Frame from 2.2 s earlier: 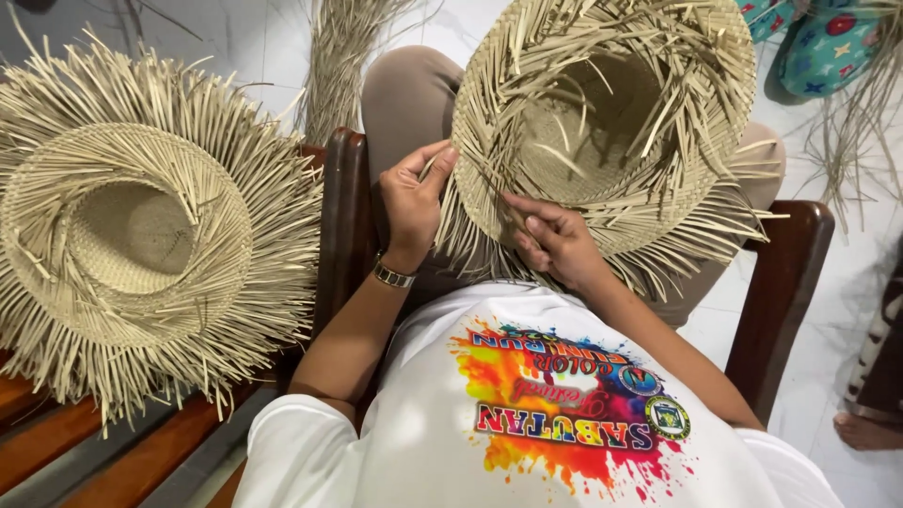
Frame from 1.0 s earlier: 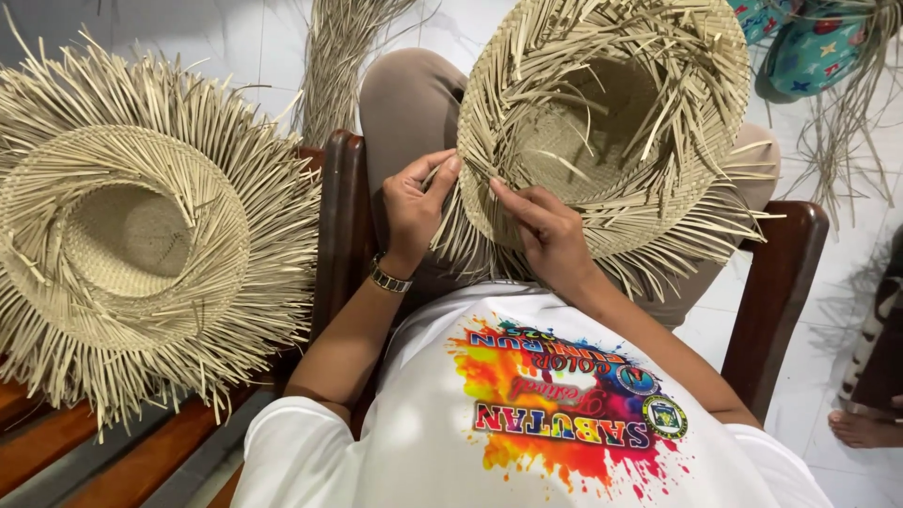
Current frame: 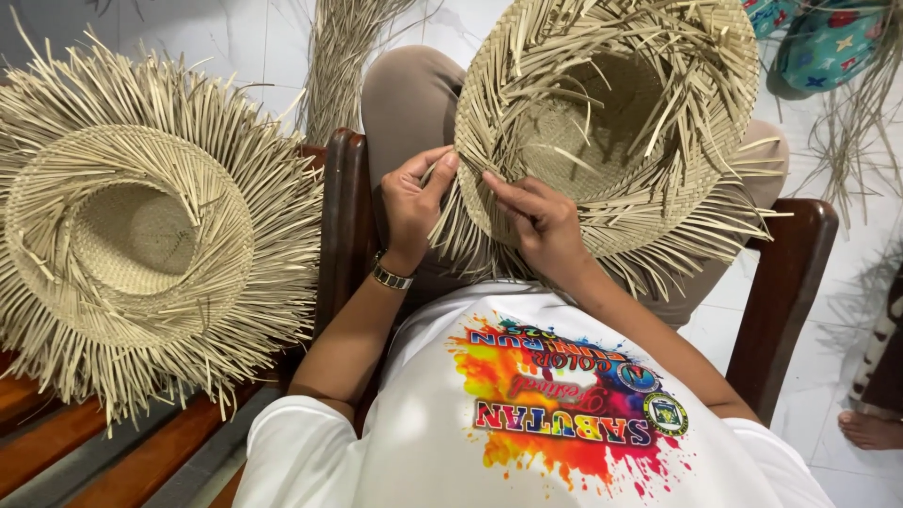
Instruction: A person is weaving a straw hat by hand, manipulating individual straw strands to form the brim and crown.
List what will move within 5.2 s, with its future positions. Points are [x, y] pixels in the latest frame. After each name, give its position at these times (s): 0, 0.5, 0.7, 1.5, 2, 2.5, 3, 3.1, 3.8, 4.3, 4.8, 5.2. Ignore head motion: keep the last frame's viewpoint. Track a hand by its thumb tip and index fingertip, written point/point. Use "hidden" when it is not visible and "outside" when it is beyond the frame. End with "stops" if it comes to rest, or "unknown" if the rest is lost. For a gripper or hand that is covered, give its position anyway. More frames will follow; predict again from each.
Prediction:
partly woven straw hat: [605, 120] [604, 120] [604, 119] [609, 121] [611, 122] [607, 139] [613, 139] [617, 138] [626, 140] stops
small weaving needle tool: [478, 168] [473, 167] [474, 172] [508, 173] [514, 170] [571, 211] [552, 191] [533, 189] [508, 168] stops
left hand: [454, 150]/[458, 144] [452, 152]/[457, 146] [450, 150]/[455, 142] [462, 147]/[464, 143] [470, 156]/[467, 154] [478, 108]/[472, 109] [471, 130]/[467, 122] [476, 133]/[472, 125] [486, 146]/[485, 138] [486, 140]/[486, 136] stops
right hand: [503, 202]/[485, 179] [488, 198]/[477, 173] [489, 206]/[479, 181] [474, 182]/[504, 204] [477, 181]/[484, 187] [556, 216]/[578, 230] [562, 210]/[551, 191] [547, 216]/[539, 191] [525, 208]/[516, 183] stops

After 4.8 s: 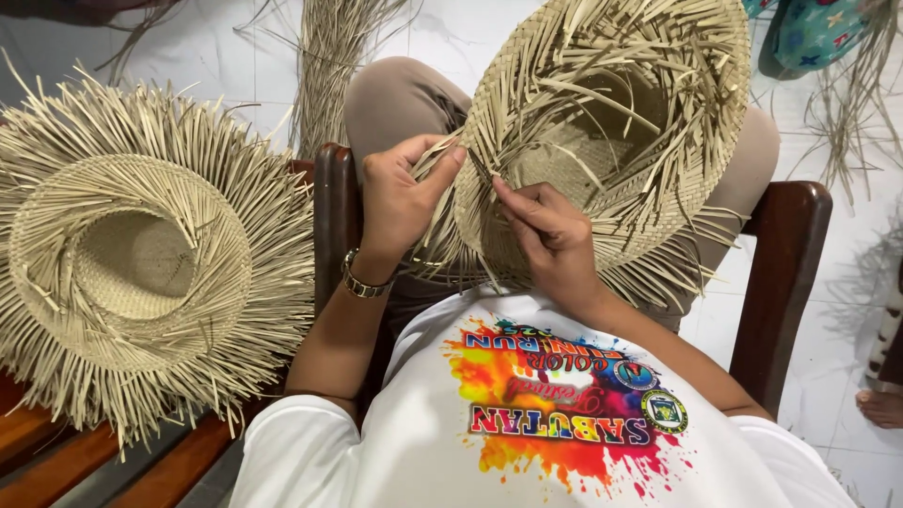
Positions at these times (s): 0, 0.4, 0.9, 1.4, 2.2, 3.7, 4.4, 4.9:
small weaving needle tool: [488, 172] [488, 173] [493, 175] [488, 173] [486, 173] [483, 173] [479, 169] [469, 166]
left hand: [458, 150]/[464, 148] [462, 147]/[466, 149] [461, 158]/[469, 154] [463, 152]/[465, 154] [459, 147]/[466, 152] [454, 149]/[466, 161] [448, 181]/[453, 180] [445, 147]/[443, 152]
right hand: [507, 211]/[496, 185] [506, 211]/[495, 185] [512, 213]/[498, 189] [509, 209]/[497, 188] [505, 207]/[494, 183] [504, 197]/[488, 177] [494, 195]/[483, 171] [490, 197]/[479, 173]

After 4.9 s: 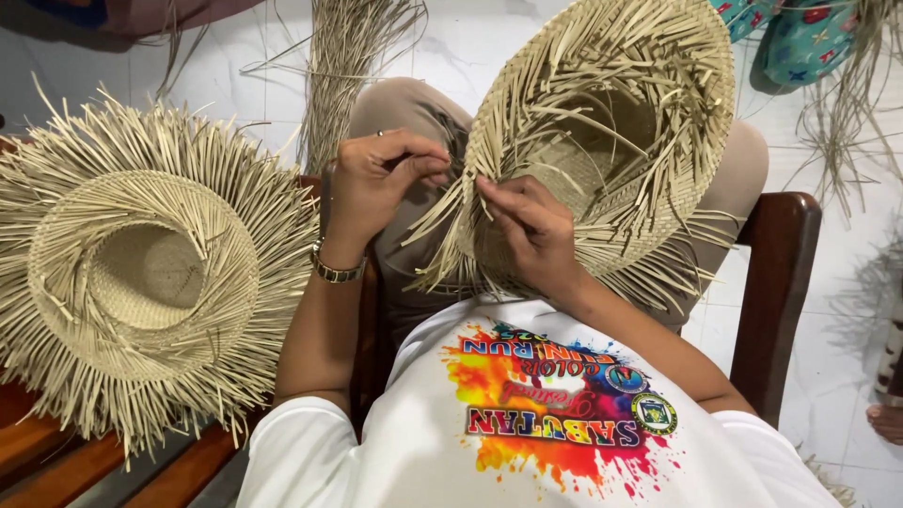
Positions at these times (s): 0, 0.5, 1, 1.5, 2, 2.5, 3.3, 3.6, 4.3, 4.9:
partly woven straw hat: [598, 141] [600, 142] [599, 140] [599, 142] [596, 143] [588, 145] [583, 143] [584, 143] [568, 138] [572, 138]
small weaving needle tool: [470, 175] [469, 174] [470, 174] [470, 175] [471, 174] [475, 187] [483, 208] [485, 214] [461, 180] [465, 165]
left hand: [448, 157]/[446, 162] [448, 152]/[451, 156] [447, 150]/[450, 157] [448, 151]/[450, 146] [468, 174]/[461, 164] [448, 158]/[449, 157] [447, 157]/[444, 156] [448, 164]/[437, 160] [366, 154]/[364, 155] [434, 132]/[429, 119]
right hand: [490, 204]/[479, 181] [489, 204]/[479, 182] [492, 204]/[479, 182] [491, 204]/[478, 183] [492, 202]/[479, 178] [496, 217]/[484, 200] [504, 223]/[480, 205] [490, 229]/[480, 210] [471, 193]/[465, 179] [456, 185]/[467, 158]

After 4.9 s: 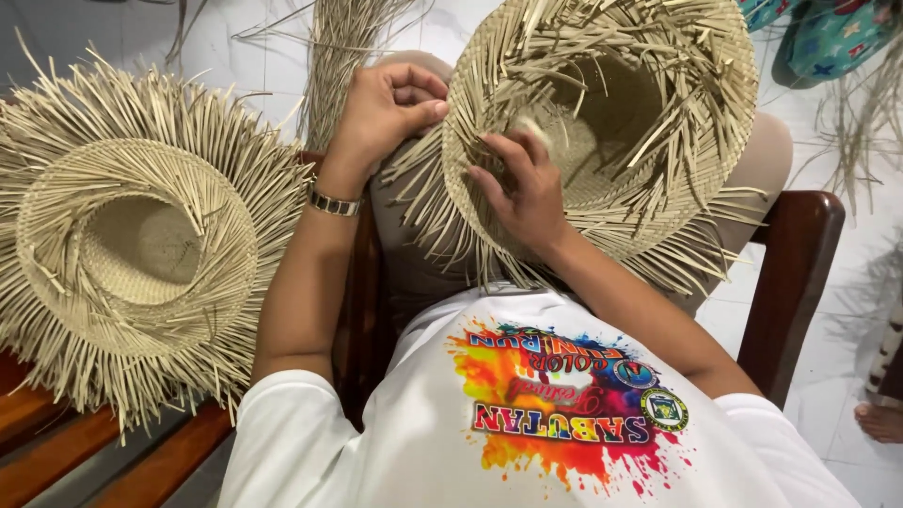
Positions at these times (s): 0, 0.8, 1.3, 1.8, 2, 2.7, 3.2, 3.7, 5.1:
partly woven straw hat: [600, 124] [601, 123] [603, 122] [601, 122] [601, 121] [597, 118] [601, 118] [600, 115] [600, 105]
small weaving needle tool: [483, 148] [490, 151] [476, 149] [463, 159] [457, 155] [512, 112] [502, 142] [497, 136] [503, 128]
left hand: [451, 111]/[447, 96] [459, 117]/[452, 105] [458, 113]/[446, 106] [456, 117]/[442, 111] [454, 120]/[442, 112] [449, 135]/[440, 120] [452, 134]/[441, 118] [458, 131]/[443, 121] [451, 123]/[430, 127]
right hand: [472, 169]/[486, 140] [468, 144]/[474, 145] [458, 147]/[477, 142] [456, 128]/[467, 139] [453, 126]/[467, 137] [465, 126]/[477, 137] [461, 147]/[476, 158] [460, 145]/[472, 165] [466, 144]/[477, 154]

